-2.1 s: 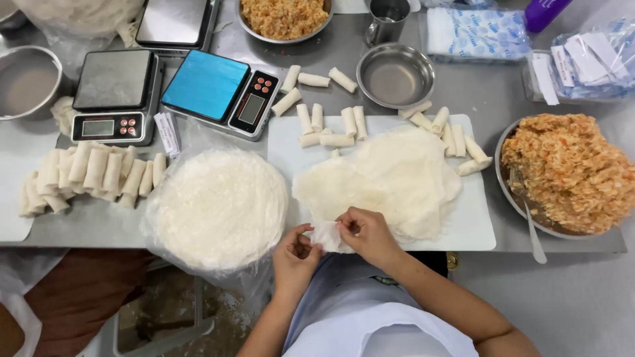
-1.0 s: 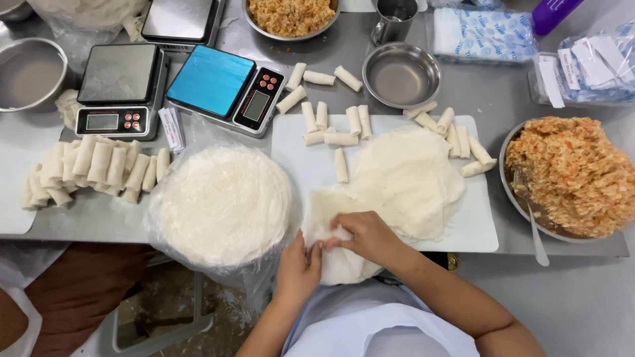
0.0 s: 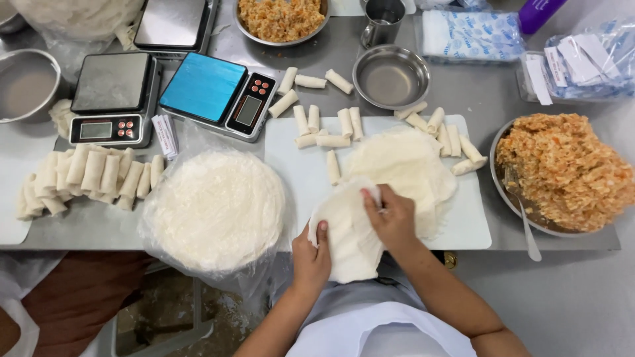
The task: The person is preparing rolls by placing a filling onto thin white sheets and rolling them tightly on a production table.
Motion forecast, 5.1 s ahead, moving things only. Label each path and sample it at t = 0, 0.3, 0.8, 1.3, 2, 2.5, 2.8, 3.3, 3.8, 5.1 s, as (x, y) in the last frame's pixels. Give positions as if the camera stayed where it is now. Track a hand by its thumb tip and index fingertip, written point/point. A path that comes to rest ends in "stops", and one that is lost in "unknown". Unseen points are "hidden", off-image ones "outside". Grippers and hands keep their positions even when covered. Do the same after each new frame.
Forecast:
thin white wrapper sheets: (347, 232) (361, 227) (353, 208) (341, 209) (332, 208) (336, 218) (330, 219) (328, 222) (339, 235) (340, 254)
single white wrapper: hidden (444, 204) (554, 200) (427, 177) hidden hidden hidden hidden hidden hidden
left hand: (321, 213)/(332, 221) (321, 205)/(334, 217) (311, 214)/(304, 205) (304, 238)/(309, 227) (324, 247)/(321, 231) (320, 255)/(321, 237) (319, 245)/(317, 237) (316, 239)/(311, 253) (316, 246)/(315, 230) (313, 236)/(312, 246)
right hand: (365, 195)/(370, 201) (472, 186)/(483, 195) (605, 181)/(630, 191) (452, 148)/(451, 135) (341, 225)/(344, 231) (350, 219)/(339, 222) (342, 232)/(352, 231) (326, 232)/(339, 238) (333, 210)/(346, 212) (345, 220)/(351, 213)

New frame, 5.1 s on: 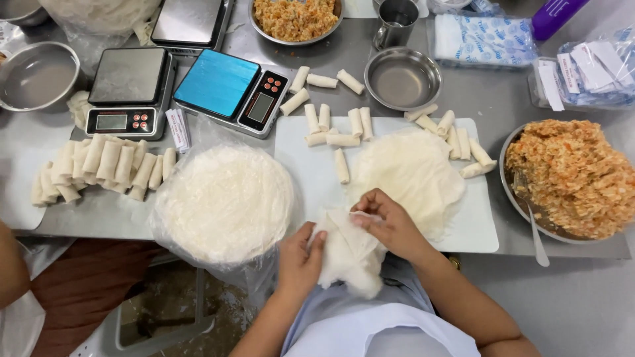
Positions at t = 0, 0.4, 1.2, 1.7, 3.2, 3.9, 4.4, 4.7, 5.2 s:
thin white wrapper sheets: (349, 252) (353, 258) (360, 250) (361, 239) (313, 210) (336, 201) (347, 210) (348, 228) (356, 237)
left hand: (323, 233)/(321, 243) (340, 240)/(333, 224) (325, 231)/(332, 237) (361, 248)/(344, 233) (324, 213)/(320, 191) (326, 240)/(318, 226) (321, 245)/(324, 218) (332, 231)/(328, 227) (325, 229)/(324, 216)
right hand: (355, 218)/(361, 211) (350, 232)/(352, 223) (381, 206)/(398, 216) (354, 242)/(366, 224) (485, 169)/(482, 152) (329, 246)/(333, 236) (341, 223)/(347, 228) (338, 233)/(348, 222) (360, 216)/(353, 211)

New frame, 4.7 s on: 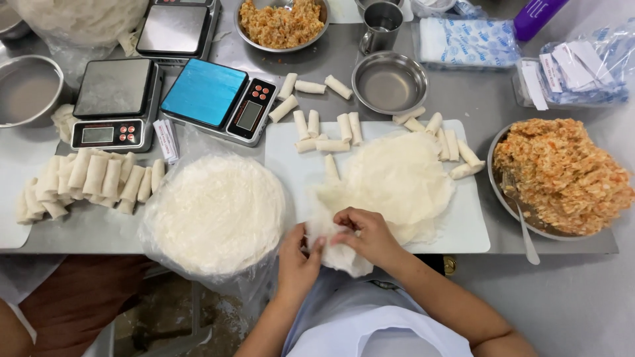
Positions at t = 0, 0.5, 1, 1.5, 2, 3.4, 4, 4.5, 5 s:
thin white wrapper sheets: (339, 233) (347, 242) (346, 252) (342, 252) (343, 243) (351, 242) (346, 236) (325, 234) (328, 213)
single white wrapper: hidden hidden hidden hidden hidden hidden hidden (411, 210) (427, 184)
left hand: (323, 237)/(320, 232) (316, 235)/(315, 222) (327, 236)/(327, 232) (338, 235)/(323, 245) (321, 223)/(336, 222) (338, 212)/(339, 211) (328, 230)/(329, 215) (279, 222)/(291, 220) (277, 216)/(295, 205)
right hand: (330, 239)/(339, 227) (351, 221)/(344, 216) (335, 240)/(353, 227) (342, 226)/(344, 220) (366, 198)/(369, 204) (379, 188)/(379, 193) (375, 208)/(362, 202) (430, 189)/(435, 194) (440, 161)/(439, 146)

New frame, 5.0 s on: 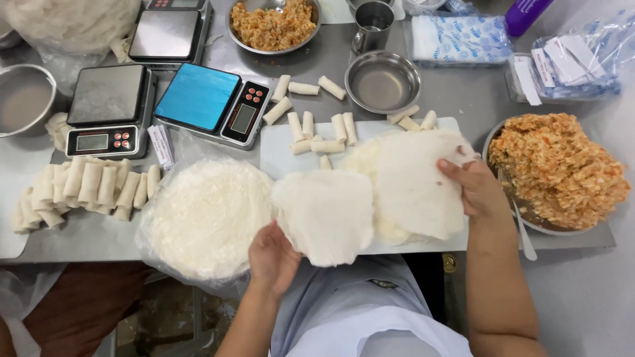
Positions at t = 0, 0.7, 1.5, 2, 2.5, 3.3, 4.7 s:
thin white wrapper sheets: (323, 215) (323, 208) (339, 240) (341, 244) (343, 240) (344, 244) (333, 249)
left hand: (273, 220)/(290, 207) (332, 256)/(314, 230) (307, 250)/(312, 237) (329, 238)/(318, 228) (312, 230)/(309, 232) (312, 225)/(321, 231) (320, 221)/(322, 227)
right hand: (433, 160)/(433, 145) (333, 248)/(332, 246) (351, 215)/(361, 221) (332, 248)/(336, 220) (354, 217)/(360, 216) (353, 226)/(359, 223) (347, 220)/(350, 224)

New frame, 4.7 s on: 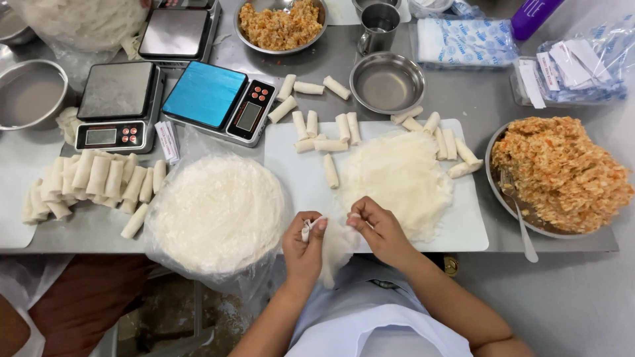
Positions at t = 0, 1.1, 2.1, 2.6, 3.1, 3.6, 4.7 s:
thin white wrapper sheets: (335, 246) (346, 249) (340, 244) (345, 234) (356, 235) (310, 235) (326, 285)
pile of white wrappers: (395, 185) (395, 185) (395, 185) (395, 185) (395, 185) (395, 185) (296, 166)
left hand: (323, 218)/(325, 223) (339, 227)/(328, 234) (324, 224)/(329, 226) (318, 214)/(330, 231) (347, 219)/(337, 231) (291, 204)/(301, 202) (308, 264)/(324, 259)
right hand: (350, 217)/(352, 222) (348, 232)/(357, 229) (348, 228)/(346, 224) (363, 208)/(365, 211) (362, 225)/(368, 218) (498, 179)/(502, 164) (304, 149)/(293, 133)

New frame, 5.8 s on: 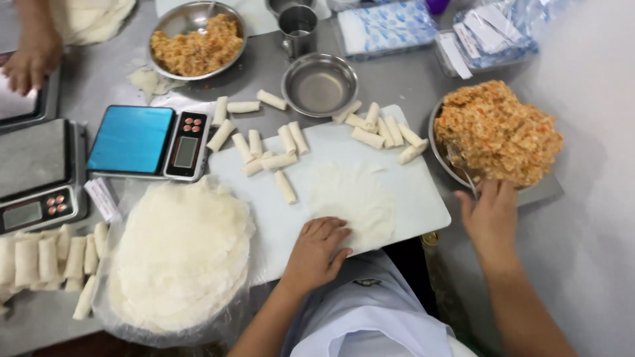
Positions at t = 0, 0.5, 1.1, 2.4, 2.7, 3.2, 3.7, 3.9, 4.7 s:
thin white wrapper sheets: (351, 203) (353, 203) (353, 203) (349, 183) (348, 188) (339, 186) (329, 185) stops
metal fork: (463, 171) (496, 175) (381, 200) (473, 186) stops
dollop of orange filling: hidden hidden (355, 210) (355, 192) (355, 201) (342, 198) (335, 200) hidden hidden
left hand: (350, 248)/(350, 233) (347, 245)/(350, 234) (341, 248)/(344, 242) (339, 204)/(350, 185) (335, 210)/(344, 199) (316, 213)/(323, 198) (320, 214)/(323, 203) (320, 219)/(323, 206) (349, 226)/(339, 195)
right hand: (457, 190)/(478, 192) (523, 206)/(502, 181) (414, 208)/(417, 223) (364, 211)/(361, 178) (365, 200)/(378, 195) (361, 193)/(377, 196) (350, 203)/(344, 201) (345, 211)/(339, 209) (315, 113)/(327, 113)

